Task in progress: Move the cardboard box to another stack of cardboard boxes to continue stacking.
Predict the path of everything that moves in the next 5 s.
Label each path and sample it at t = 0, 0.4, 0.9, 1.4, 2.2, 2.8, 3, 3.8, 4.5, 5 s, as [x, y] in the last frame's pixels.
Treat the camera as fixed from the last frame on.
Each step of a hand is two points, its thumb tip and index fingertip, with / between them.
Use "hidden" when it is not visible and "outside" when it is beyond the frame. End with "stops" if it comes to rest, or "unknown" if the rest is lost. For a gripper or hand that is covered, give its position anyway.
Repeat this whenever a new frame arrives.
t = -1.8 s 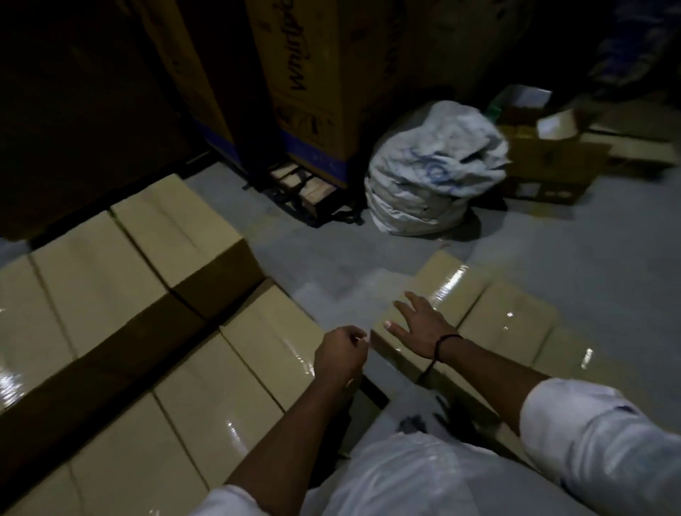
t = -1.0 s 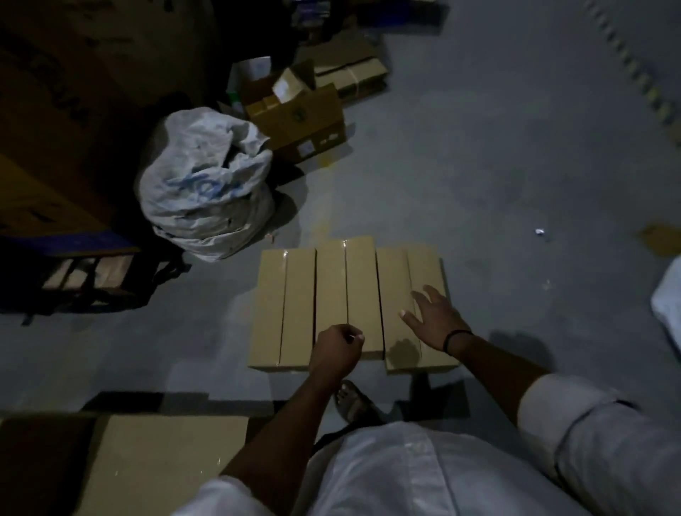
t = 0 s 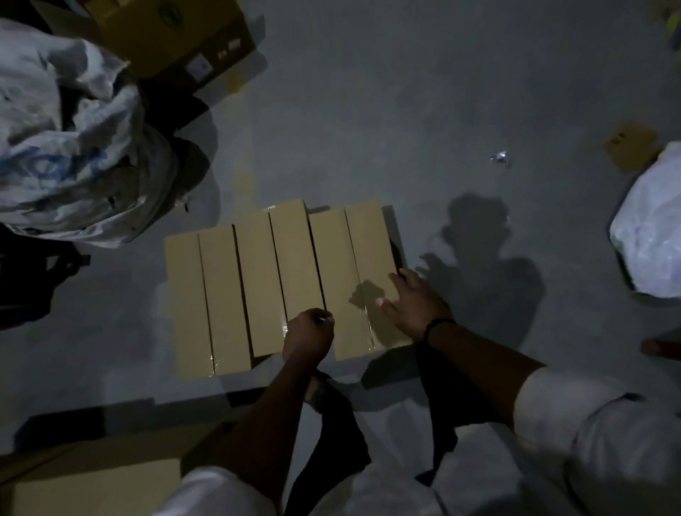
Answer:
taped brown cardboard box: [360, 279] [360, 279] [359, 275] [371, 259] [136, 364] outside outside outside outside outside
left hand: [328, 317]/[329, 314] [347, 290]/[340, 286] [350, 282]/[339, 277] [366, 265]/[349, 251] [101, 393]/[29, 342] outside outside outside outside outside
right hand: [380, 299]/[392, 274] [378, 280]/[387, 263] [366, 275]/[379, 254] [376, 263]/[390, 236] [129, 352]/[145, 265] outside outside outside outside outside

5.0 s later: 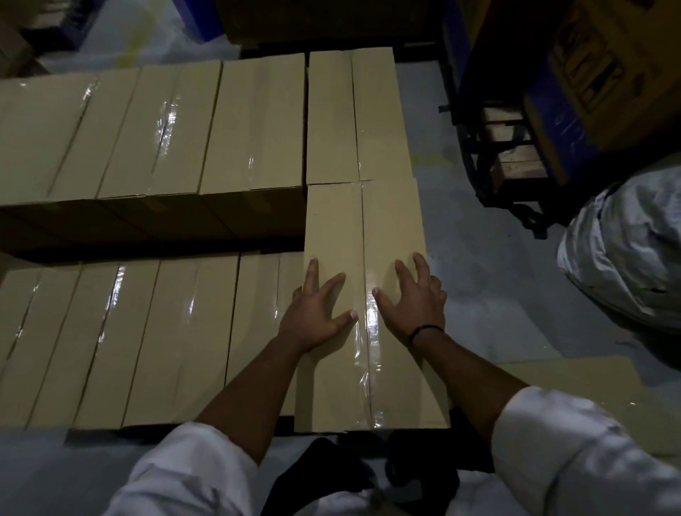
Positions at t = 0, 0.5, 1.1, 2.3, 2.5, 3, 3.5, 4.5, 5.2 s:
taped brown cardboard box: [366, 298] [365, 296] [365, 280] [366, 269] stops
left hand: [359, 315]/[342, 271] [356, 317]/[341, 273] [343, 415]/[332, 351] [297, 432]/[314, 405] [297, 435]/[318, 418] [309, 426]/[320, 407] [314, 433]/[312, 388] outside outside
right hand: [377, 289]/[398, 265] [373, 291]/[394, 265] [384, 425]/[399, 364] [450, 431]/[441, 410] [456, 428]/[448, 407] [451, 427]/[445, 405] [417, 433]/[416, 400] outside outside

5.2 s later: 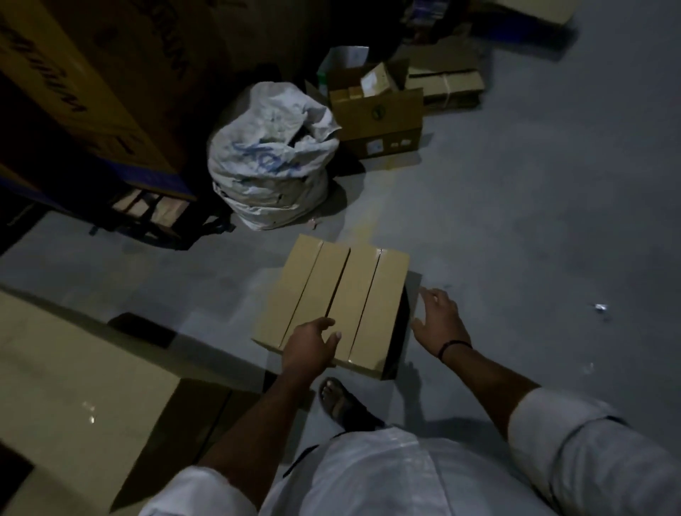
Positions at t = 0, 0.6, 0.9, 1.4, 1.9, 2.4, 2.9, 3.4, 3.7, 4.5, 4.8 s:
taped brown cardboard box: [367, 309] [367, 309] [367, 309] [367, 309] [367, 301] [383, 275] [329, 232] [234, 339] [109, 486] outside outside
left hand: [338, 329]/[331, 317] [331, 297]/[330, 291] [341, 292]/[338, 289] [360, 300]/[351, 290] [365, 296]/[351, 286] [375, 262]/[356, 245] [323, 222]/[293, 204] [216, 339]/[137, 334] outside outside outside
right hand: [415, 319]/[423, 291] [393, 295]/[410, 273] [392, 297]/[405, 282] [378, 306]/[387, 293] [373, 310]/[386, 296] [382, 270]/[404, 260] [325, 220]/[348, 192] [217, 326]/[219, 267] [64, 498]/[67, 409] outside outside

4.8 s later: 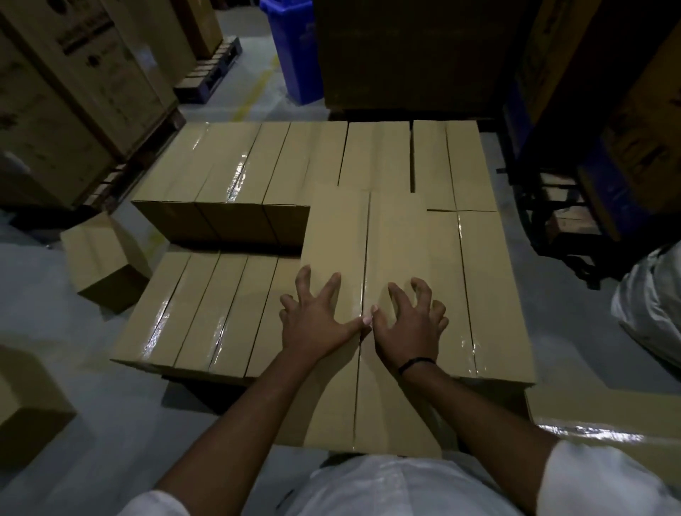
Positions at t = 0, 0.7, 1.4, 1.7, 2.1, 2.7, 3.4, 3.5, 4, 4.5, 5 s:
taped brown cardboard box: [363, 314] [357, 292] [365, 285] [368, 281] [370, 282] [368, 284] stops
left hand: [369, 319]/[337, 273] [353, 314]/[339, 272] [356, 311]/[349, 275] [359, 308]/[353, 272] [360, 307]/[353, 272] [354, 310]/[346, 277] [339, 369]/[337, 327] [331, 368]/[336, 330] [312, 381]/[324, 340] [313, 382]/[322, 340] [322, 370]/[327, 340]
right hand: [377, 310]/[391, 288] [368, 291]/[381, 279] [375, 284]/[391, 277] [377, 279]/[394, 271] [376, 281]/[395, 272] [382, 306]/[394, 282] [403, 377]/[404, 333] [403, 377]/[403, 333] [402, 375]/[400, 333] [396, 371]/[402, 337] [391, 376]/[403, 344]

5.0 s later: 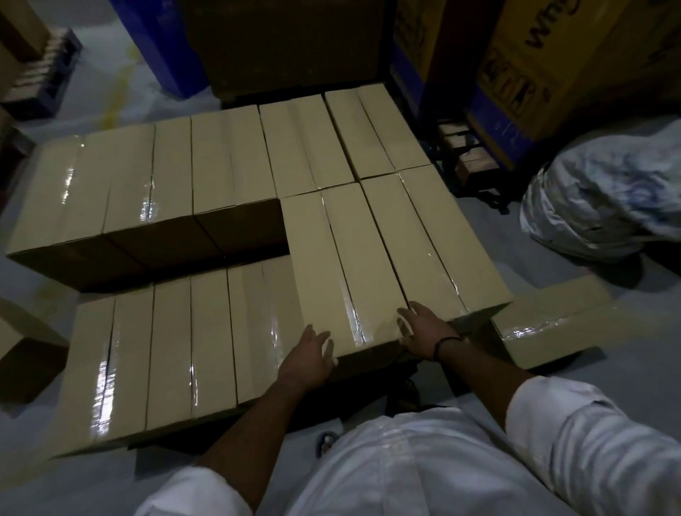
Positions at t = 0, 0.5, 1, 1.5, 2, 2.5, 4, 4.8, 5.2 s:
taped brown cardboard box: [559, 319] [559, 319] [559, 319] [559, 319] [559, 319] [559, 319] [599, 308] outside outside
left hand: [334, 361]/[326, 329] [404, 339]/[399, 311] [575, 358]/[569, 327] [626, 368]/[619, 343] [615, 312]/[609, 296] [611, 287]/[607, 277] [584, 320]/[592, 292] outside outside
right hand: [401, 339]/[400, 306] [437, 332]/[444, 297] [605, 359]/[620, 330] [677, 396]/outside [673, 334]/outside [640, 312]/[656, 310] [601, 312]/[620, 314] outside outside

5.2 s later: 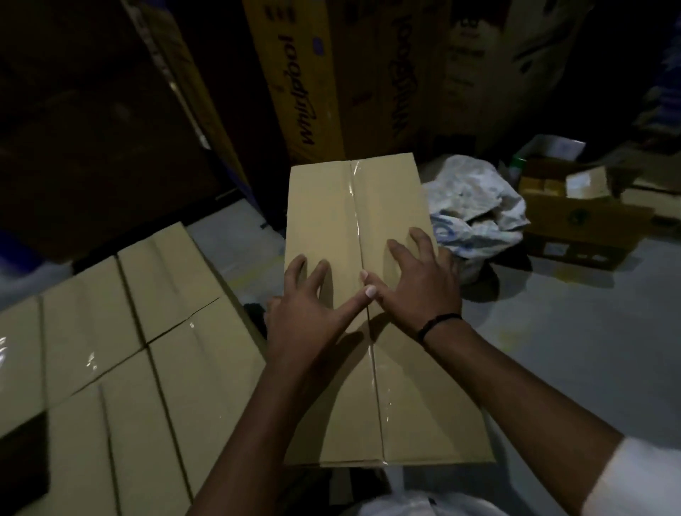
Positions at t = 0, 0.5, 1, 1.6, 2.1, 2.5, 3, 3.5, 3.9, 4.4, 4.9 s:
taped brown cardboard box: [367, 303] [245, 433] outside outside outside outside outside outside outside outside outside
left hand: [371, 289]/[324, 257] [227, 458]/[156, 418] outside outside outside outside outside outside outside outside outside
right hand: [367, 272]/[390, 241] [218, 408]/[241, 345] outside outside outside outside outside outside outside outside outside/[25, 508]

